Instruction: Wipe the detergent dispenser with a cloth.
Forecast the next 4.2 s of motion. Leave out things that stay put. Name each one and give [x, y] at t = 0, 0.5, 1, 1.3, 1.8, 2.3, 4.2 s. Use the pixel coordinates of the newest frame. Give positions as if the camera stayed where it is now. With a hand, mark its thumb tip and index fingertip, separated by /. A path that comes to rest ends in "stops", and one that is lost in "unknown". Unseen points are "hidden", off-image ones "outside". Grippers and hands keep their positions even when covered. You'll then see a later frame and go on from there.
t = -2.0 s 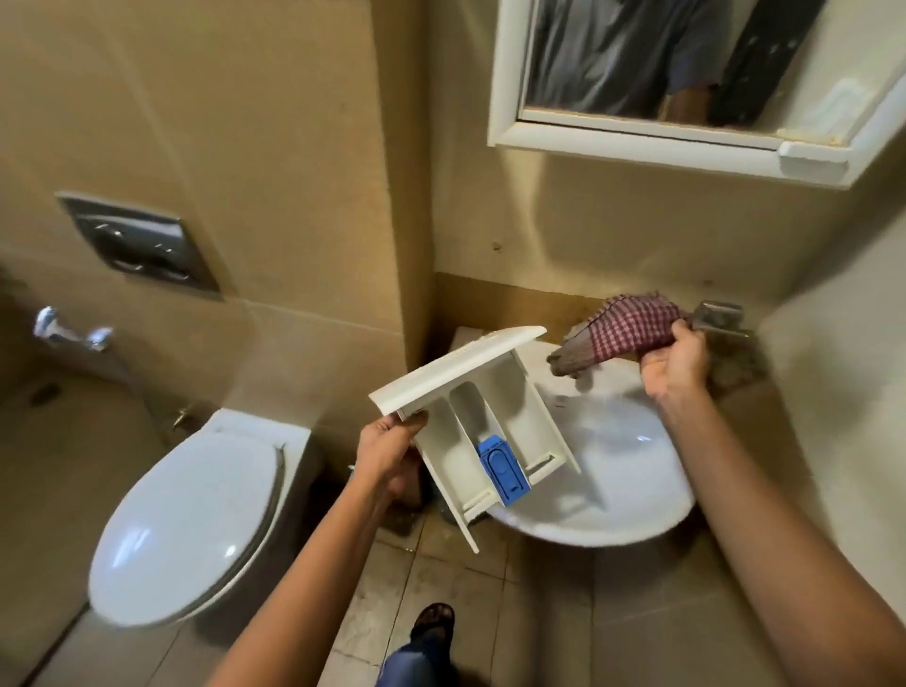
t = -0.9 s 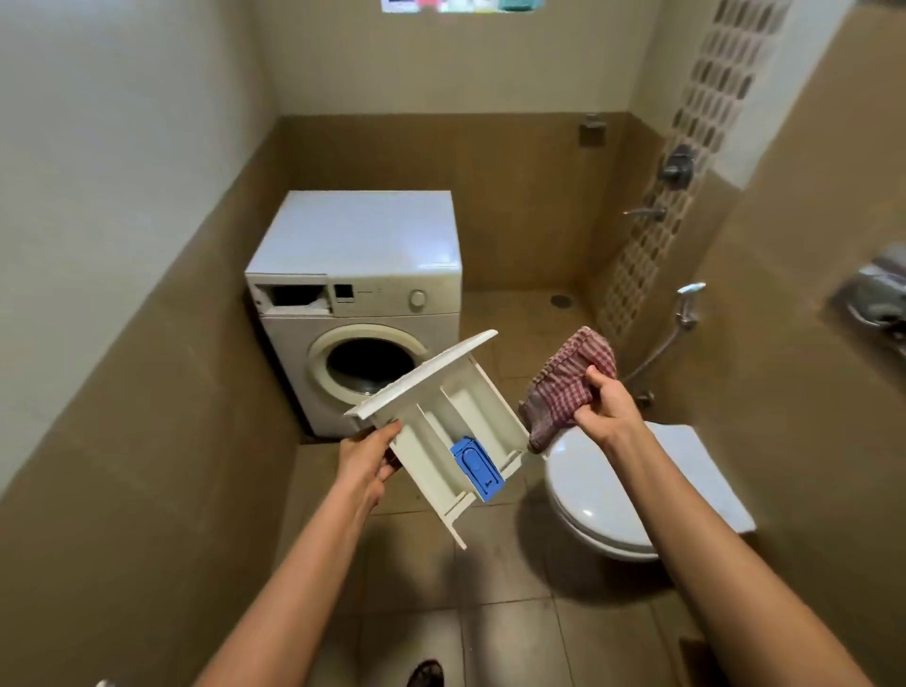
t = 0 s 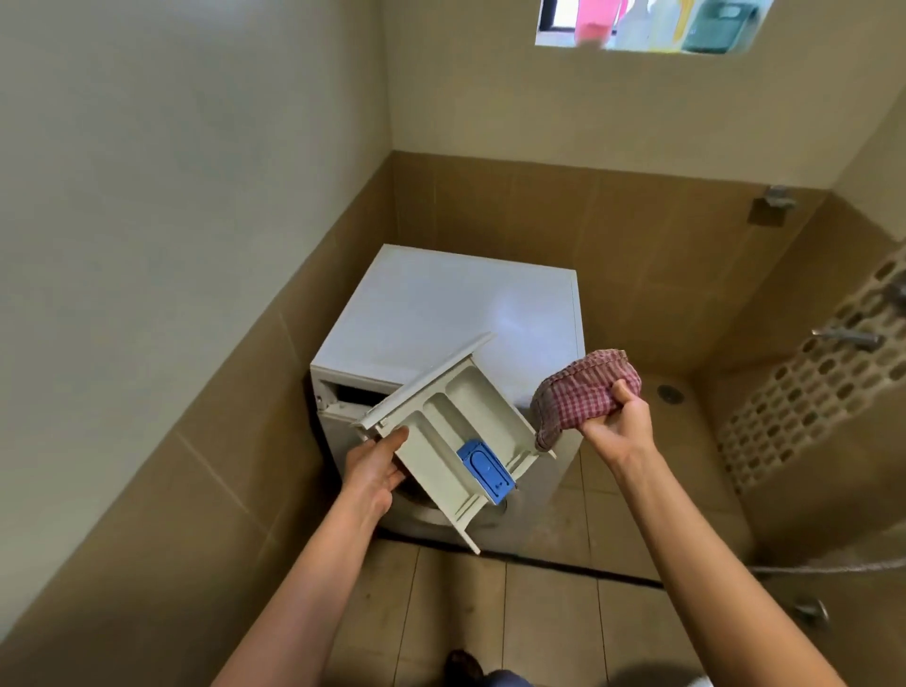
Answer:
white detergent dispenser drawer with blue insert: [456, 436] [445, 344] [438, 318] [444, 285] [439, 259] [448, 259] [462, 290]
red checkered cloth: [582, 392] [553, 312] [538, 298] [529, 249] [484, 244] [443, 259] [409, 254]
left hand: [411, 434]/[402, 431] [415, 346]/[411, 351] [412, 318]/[408, 323] [426, 290]/[421, 287] [440, 262]/[433, 261] [438, 280]/[445, 270] [418, 314]/[414, 311]
right hand: [610, 383]/[587, 377] [573, 307]/[554, 305] [555, 290]/[543, 292] [539, 240]/[532, 242] [453, 249]/[458, 232] [436, 259]/[435, 260] [387, 251]/[396, 231]

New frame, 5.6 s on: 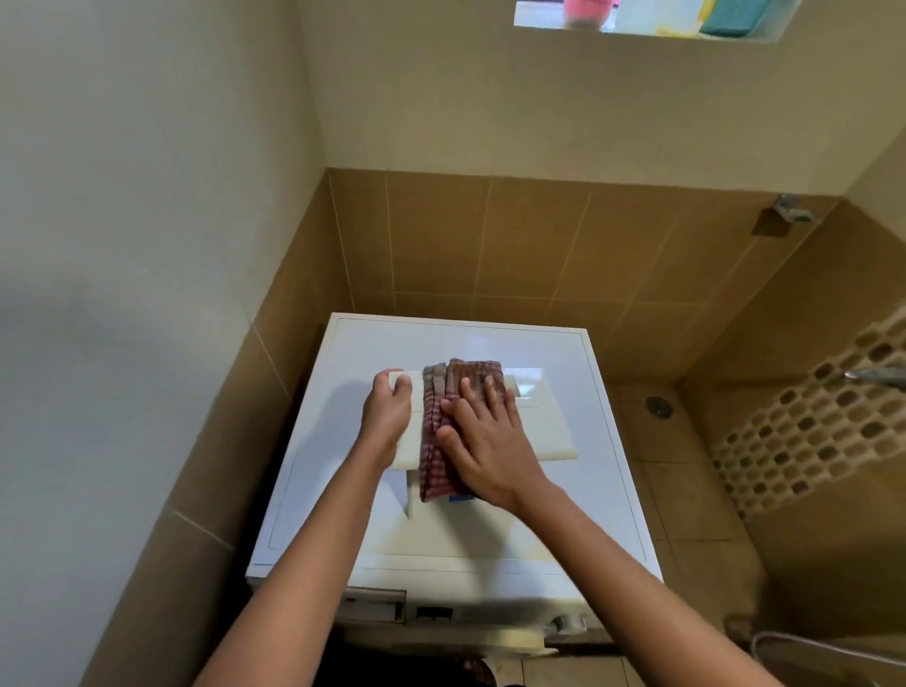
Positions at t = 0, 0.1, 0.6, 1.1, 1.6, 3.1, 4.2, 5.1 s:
white detergent dispenser drawer with blue insert: [474, 436] [475, 436] [483, 439] [489, 440] [469, 452] [477, 457] [456, 471] [464, 487]
red checkered cloth: [459, 425] [457, 423] [429, 420] [430, 436] [505, 418] [466, 441] [457, 390] [548, 430]
left hand: [402, 371]/[400, 369] [402, 374]/[398, 372] [386, 366]/[395, 368] [389, 384]/[396, 383] [402, 385]/[408, 380] [387, 389]/[406, 393] [454, 485]/[379, 469] [436, 481]/[430, 490]
right hand: [443, 428]/[442, 398] [449, 429]/[454, 388] [409, 392]/[410, 358] [417, 413]/[420, 399] [503, 397]/[508, 397] [455, 481]/[457, 427] [467, 387]/[454, 370] [567, 426]/[555, 411]

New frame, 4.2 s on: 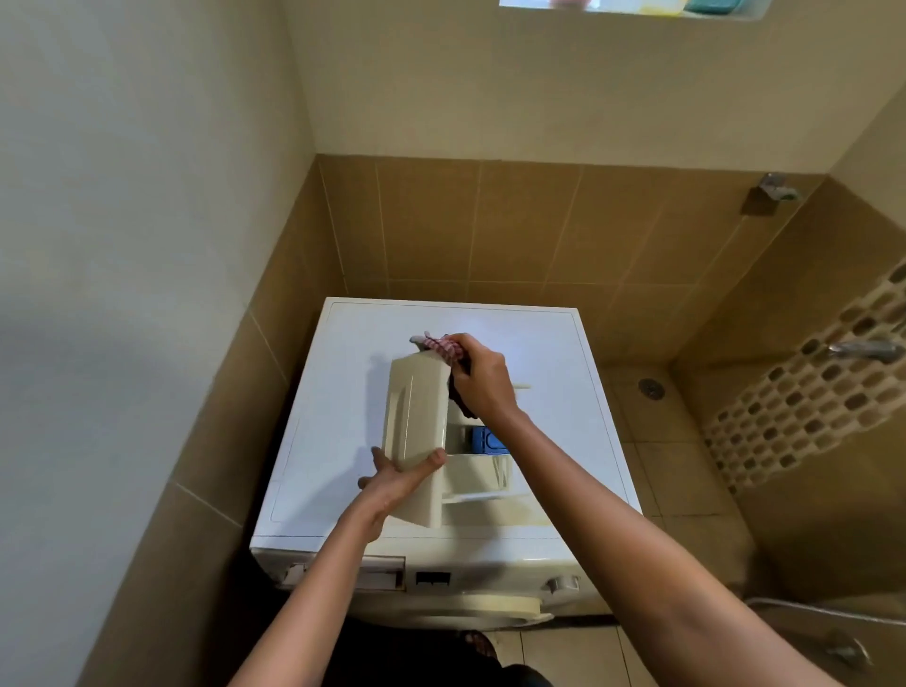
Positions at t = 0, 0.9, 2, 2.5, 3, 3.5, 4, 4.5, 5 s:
red checkered cloth: [450, 363] [538, 401] [438, 420] [441, 446] [444, 464] [487, 468] [463, 482] [458, 484] [483, 479]
left hand: [448, 450]/[377, 442] [431, 450]/[426, 461] [412, 415]/[419, 427] [410, 411]/[409, 420] [412, 411]/[407, 422] [420, 413]/[412, 433] stops
right hand: [460, 359]/[447, 344] [557, 396]/[545, 382] [413, 449]/[427, 403] [434, 485]/[416, 460] [453, 503]/[429, 492] [485, 503]/[467, 496] [429, 506]/[431, 502] [462, 505]/[476, 513] [486, 467]/[463, 470]

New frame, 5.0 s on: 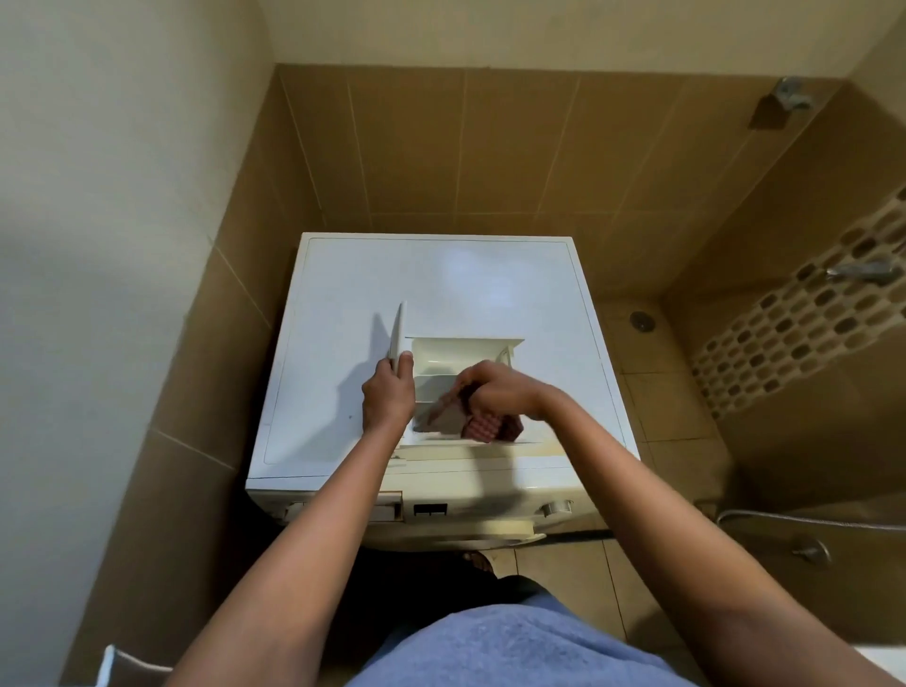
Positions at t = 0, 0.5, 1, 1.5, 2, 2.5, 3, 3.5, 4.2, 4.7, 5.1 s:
red checkered cloth: [477, 415] [460, 389] [440, 384] [430, 390] [451, 363] [443, 383] [433, 385] [442, 383] [448, 361] stops
left hand: [404, 351]/[403, 377] [404, 350]/[405, 374] [405, 352]/[404, 375] [404, 350]/[401, 369] [404, 351]/[403, 375] [405, 352]/[403, 371] [404, 353]/[404, 374] [406, 351]/[403, 364] [411, 350]/[403, 364] [414, 331]/[394, 350] [412, 330]/[402, 333]
right hand: [480, 403]/[456, 406] [432, 441]/[431, 374] [451, 418]/[436, 396] [441, 409]/[427, 393] [457, 394]/[450, 387] [443, 411]/[450, 398] [448, 404]/[442, 407] [445, 405]/[440, 391] [436, 393]/[441, 380] [453, 391]/[442, 382] [455, 375]/[451, 374]

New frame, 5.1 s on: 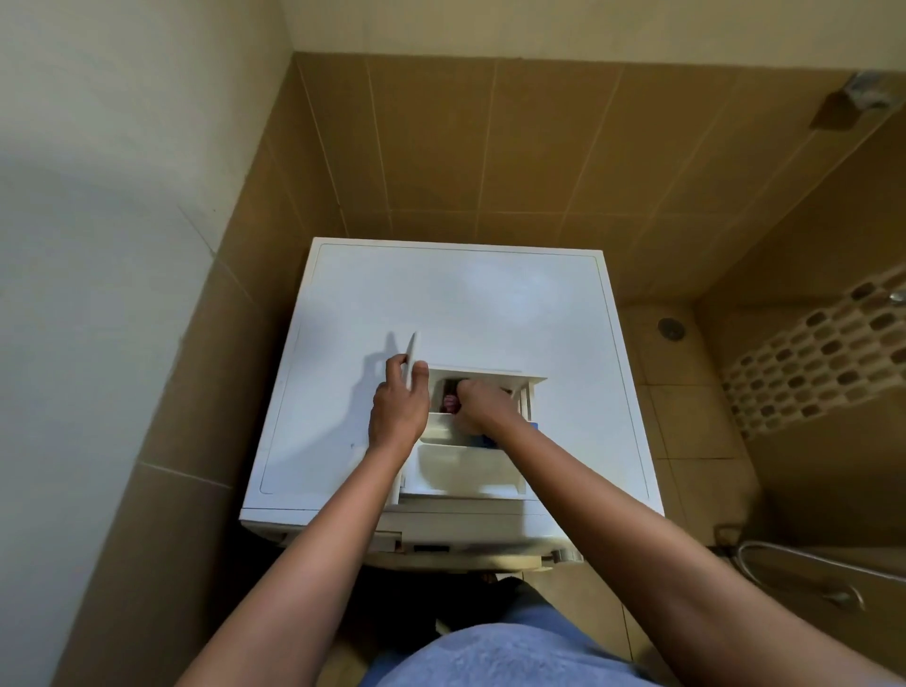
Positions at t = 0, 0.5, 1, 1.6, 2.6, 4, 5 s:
red checkered cloth: [453, 397] [485, 402] [446, 403] [456, 401] [454, 392] [486, 389] [459, 368]
left hand: [419, 362]/[409, 361] [420, 363]/[402, 348] [425, 366]/[411, 337] [430, 368]/[418, 336] stops
right hand: [464, 410]/[460, 408] [462, 427]/[499, 430] [458, 420]/[450, 420] [466, 421]/[468, 418] [453, 388]/[438, 369] [506, 394]/[486, 366] [432, 386]/[446, 376]

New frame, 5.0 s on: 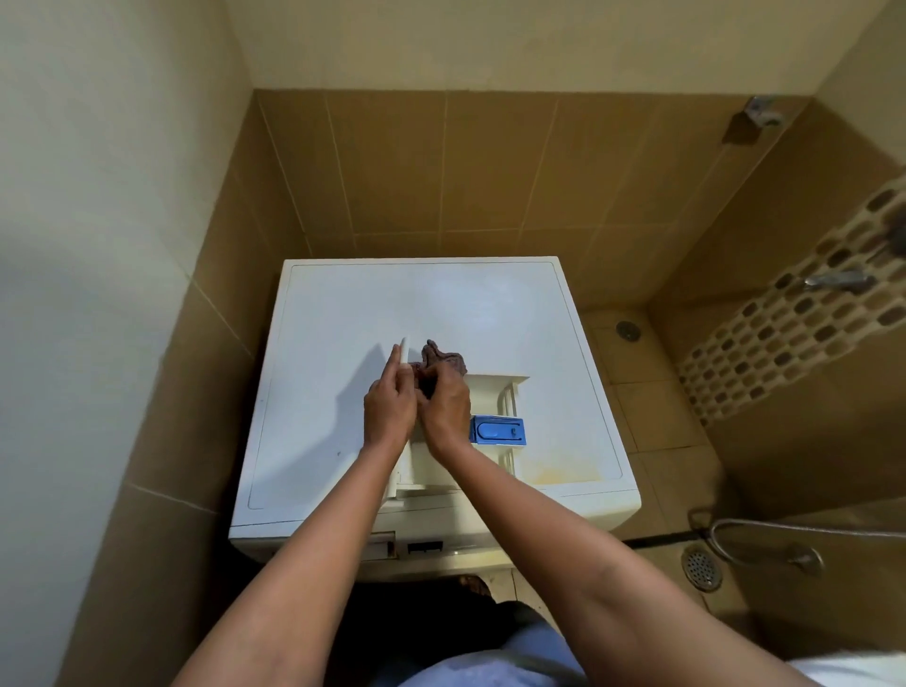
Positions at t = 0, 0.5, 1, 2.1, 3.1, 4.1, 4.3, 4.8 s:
white detergent dispenser drawer with blue insert: [453, 429] [445, 431] [448, 434] [438, 437] [435, 435] [432, 426] stops
red checkered cloth: [437, 367] [432, 384] [502, 372] [437, 473] [494, 455] [492, 464] [450, 463] [461, 459]
left hand: [404, 366]/[399, 340] [403, 365]/[396, 341] [405, 361]/[391, 343] [396, 403]/[386, 370] [391, 399]/[381, 368] [391, 393]/[376, 364] stops
right hand: [414, 385]/[426, 376] [449, 369]/[441, 366] [519, 358]/[515, 361] [454, 476]/[429, 458] [493, 459]/[508, 469] [498, 485]/[492, 464] [463, 479]/[456, 447] [467, 459]/[459, 419]

